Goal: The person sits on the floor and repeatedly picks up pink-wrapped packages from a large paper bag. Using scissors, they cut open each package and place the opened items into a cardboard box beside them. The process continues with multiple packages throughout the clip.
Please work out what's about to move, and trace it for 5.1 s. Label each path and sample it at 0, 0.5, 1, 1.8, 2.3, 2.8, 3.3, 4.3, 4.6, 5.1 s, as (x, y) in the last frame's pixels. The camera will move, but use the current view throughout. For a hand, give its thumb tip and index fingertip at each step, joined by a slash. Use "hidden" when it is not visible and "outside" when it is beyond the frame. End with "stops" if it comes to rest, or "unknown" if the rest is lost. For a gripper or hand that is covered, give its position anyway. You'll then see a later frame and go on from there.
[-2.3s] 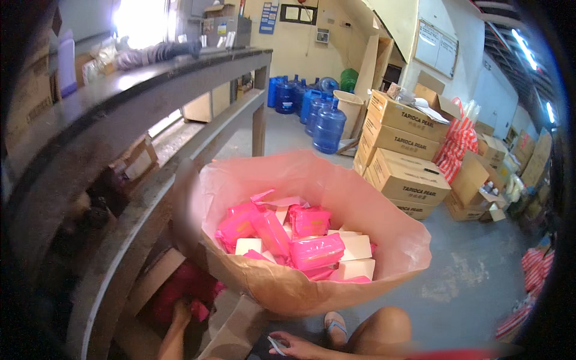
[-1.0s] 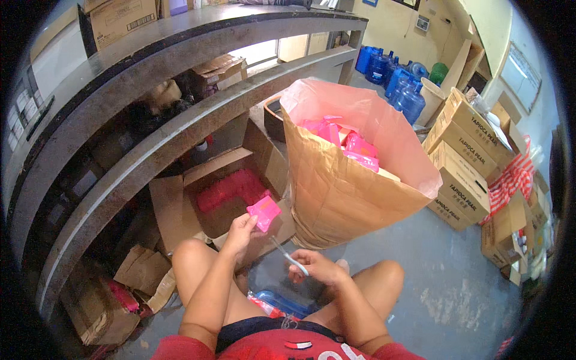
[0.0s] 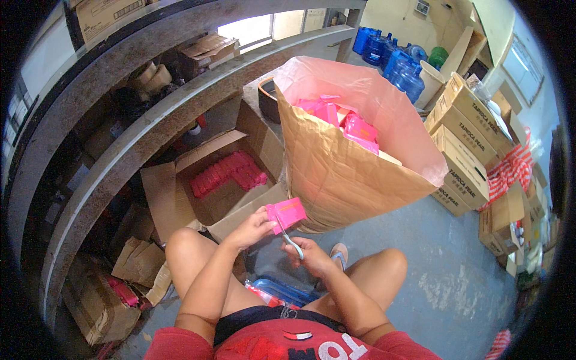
light blue scissors: (290, 241) (292, 242) (294, 242) (295, 241) (294, 241) (296, 251) (294, 256) (298, 266) (307, 271) (336, 275)
pink-wrapped soap package: (286, 214) (294, 221) (296, 225) (294, 226) (295, 230) (290, 242) (287, 245) (293, 241) (300, 238) (321, 202)
left hand: (276, 224)/(282, 217) (282, 230)/(287, 226) (286, 235)/(289, 232) (286, 235)/(293, 234) (288, 245)/(295, 240) (286, 258)/(291, 254) (285, 265)/(282, 262) (282, 273)/(285, 267) (288, 275)/(293, 269) (302, 248)/(311, 242)
right hand: (284, 246)/(282, 249) (285, 242)/(286, 250) (286, 243)/(290, 250) (295, 237)/(296, 252) (294, 236)/(294, 251) (296, 244)/(294, 261) (293, 252)/(290, 266) (297, 265)/(292, 279) (307, 274)/(302, 286) (337, 287)/(329, 292)

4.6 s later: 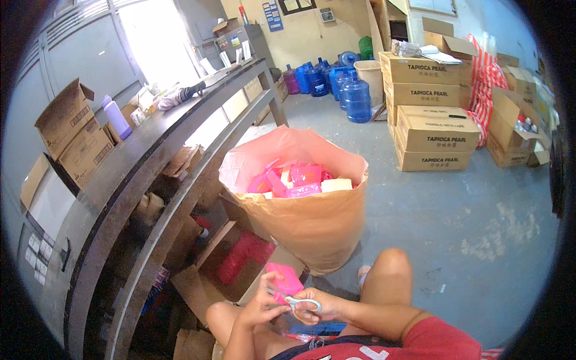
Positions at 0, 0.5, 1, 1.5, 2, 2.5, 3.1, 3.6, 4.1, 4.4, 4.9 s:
light blue scissors: (292, 301) (304, 295) (335, 256) (334, 255) (348, 256) (324, 255) (288, 263) (279, 285) (276, 280) stops
pink-wrapped soap package: (284, 280) (274, 249) (295, 156) (313, 270) (328, 263) (308, 271) (281, 283) (234, 252) (238, 256) (238, 256) (248, 259)
pink wrapper strip: hidden hidden hidden (280, 305) (247, 178) (337, 180) stops
left hand: (289, 310)/(289, 304) (278, 285)/(278, 279) (304, 186)/(304, 170) (287, 318)/(289, 313) (248, 200)/(238, 197) (265, 257)/(274, 231) (252, 278)/(274, 267) (207, 249)/(224, 235) (210, 252)/(230, 238) (209, 253)/(229, 237) (216, 253)/(243, 237)
right hand: (292, 302)/(295, 313) (305, 303)/(308, 310) (323, 269)/(336, 255) (318, 263)/(324, 240) (331, 266)/(346, 239) (307, 270)/(325, 256) (280, 271)/(290, 258) (280, 296)/(282, 289) (278, 291)/(278, 281) stops

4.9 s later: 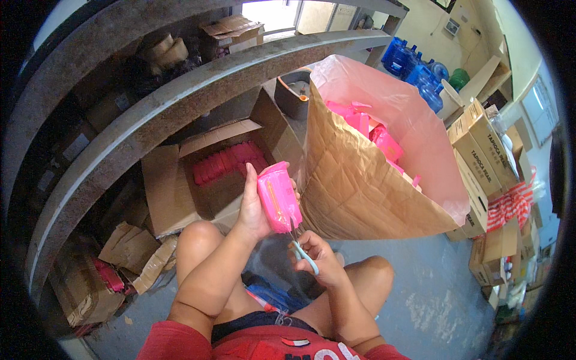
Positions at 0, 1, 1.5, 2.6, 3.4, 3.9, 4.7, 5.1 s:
light blue scissors: (300, 248) (292, 247) (295, 247) (293, 246) (273, 252) (298, 230) (217, 190) (250, 186)
pink-wrapped soap package: (279, 198) (273, 196) (281, 200) (283, 207) (260, 212) (267, 231) (195, 201) (220, 200)
left hand: (241, 165)/(287, 165) (229, 167)/(278, 162) (242, 167)/(291, 171) (246, 175)/(291, 179) (226, 179)/(271, 185) (240, 190)/(285, 218) (147, 157)/(202, 170) (175, 162)/(234, 171)
right hand: (295, 266)/(295, 246) (283, 267)/(292, 251) (286, 268)/(294, 247) (281, 262)/(294, 253) (261, 270)/(273, 255) (293, 247)/(305, 246) (216, 251)/(218, 252) (249, 236)/(249, 242)

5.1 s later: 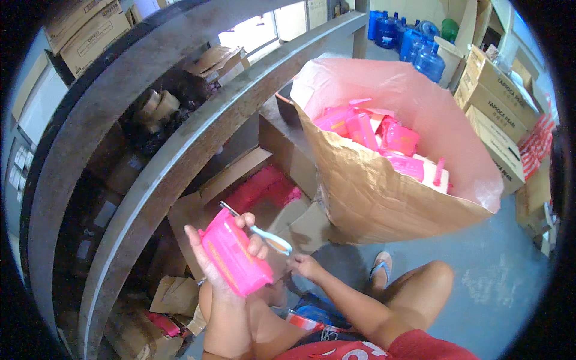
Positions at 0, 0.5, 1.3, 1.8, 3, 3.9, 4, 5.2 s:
light blue scissors: (259, 232) (284, 218) (285, 217) (309, 221) (325, 230) (318, 227) (319, 226) (315, 269)
pink-wrapped soap package: (234, 253) (260, 224) (260, 221) (294, 225) (280, 234) (298, 235) (300, 236) (263, 220)
left hand: (184, 227)/(238, 224) (214, 206)/(258, 199) (214, 208)/(256, 202) (247, 207)/(292, 206) (242, 205)/(289, 208) (258, 211)/(302, 210) (261, 212)/(306, 213) (207, 215)/(254, 193)
right hand: (287, 262)/(289, 267) (374, 337)/(369, 334) unknown

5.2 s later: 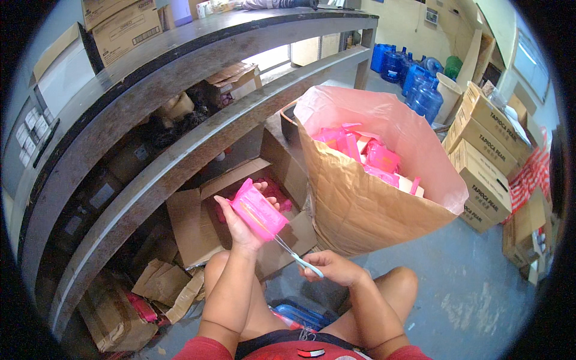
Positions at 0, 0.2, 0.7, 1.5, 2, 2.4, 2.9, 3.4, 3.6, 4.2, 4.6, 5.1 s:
light blue scissors: (298, 258) (299, 258) (301, 257) (302, 250) (300, 246) (342, 225) (317, 270) (336, 260) (339, 260) (319, 267) stops
pink-wrapped soap package: (258, 211) (259, 211) (265, 212) (287, 222) (289, 223) (315, 252) (275, 160) (399, 132) (391, 150) stops
left hand: (213, 197)/(255, 185) (214, 196)/(257, 184) (220, 196)/(264, 184) (248, 198)/(291, 196) (252, 200)/(293, 201) (299, 226)/(322, 227) (259, 130)/(286, 114) (425, 96)/(417, 90) (409, 96)/(401, 85) (249, 230)/(249, 228) (275, 230)/(278, 225) (275, 212)/(272, 213)
right hand: (302, 271)/(303, 275) (303, 270)/(304, 275) (305, 270)/(302, 273) (302, 260)/(302, 266) (299, 259)/(302, 266) (338, 241)/(330, 242) (323, 284)/(329, 280) (338, 269)/(341, 265) (341, 271)/(346, 268) (323, 275)/(331, 273) stops

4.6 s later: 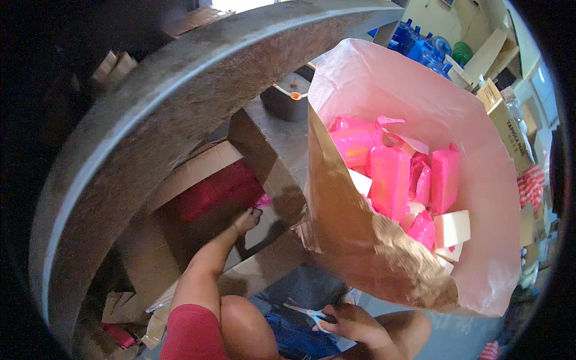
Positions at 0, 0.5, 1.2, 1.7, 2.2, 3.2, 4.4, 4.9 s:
light blue scissors: (312, 314) (311, 318) (312, 317) (315, 317) (316, 313) (355, 327) (352, 310) (295, 348)
pink-wrapped soap package: hidden hidden hidden hidden (227, 209) (311, 339) (304, 320) (262, 292)
left hand: (250, 224)/(254, 217) (250, 214)/(247, 211) (247, 215)/(246, 207) (246, 222)/(243, 210) (242, 223)/(239, 209) (278, 346)/(267, 316) (261, 304)/(269, 308) (237, 288)/(247, 292)
right hand: (316, 329)/(326, 316) (315, 332)/(325, 321) (319, 327)/(327, 318) (320, 328)/(328, 317) (317, 323)/(323, 307) (329, 338)/(353, 315) (332, 320)/(350, 299) (296, 358)/(299, 355)

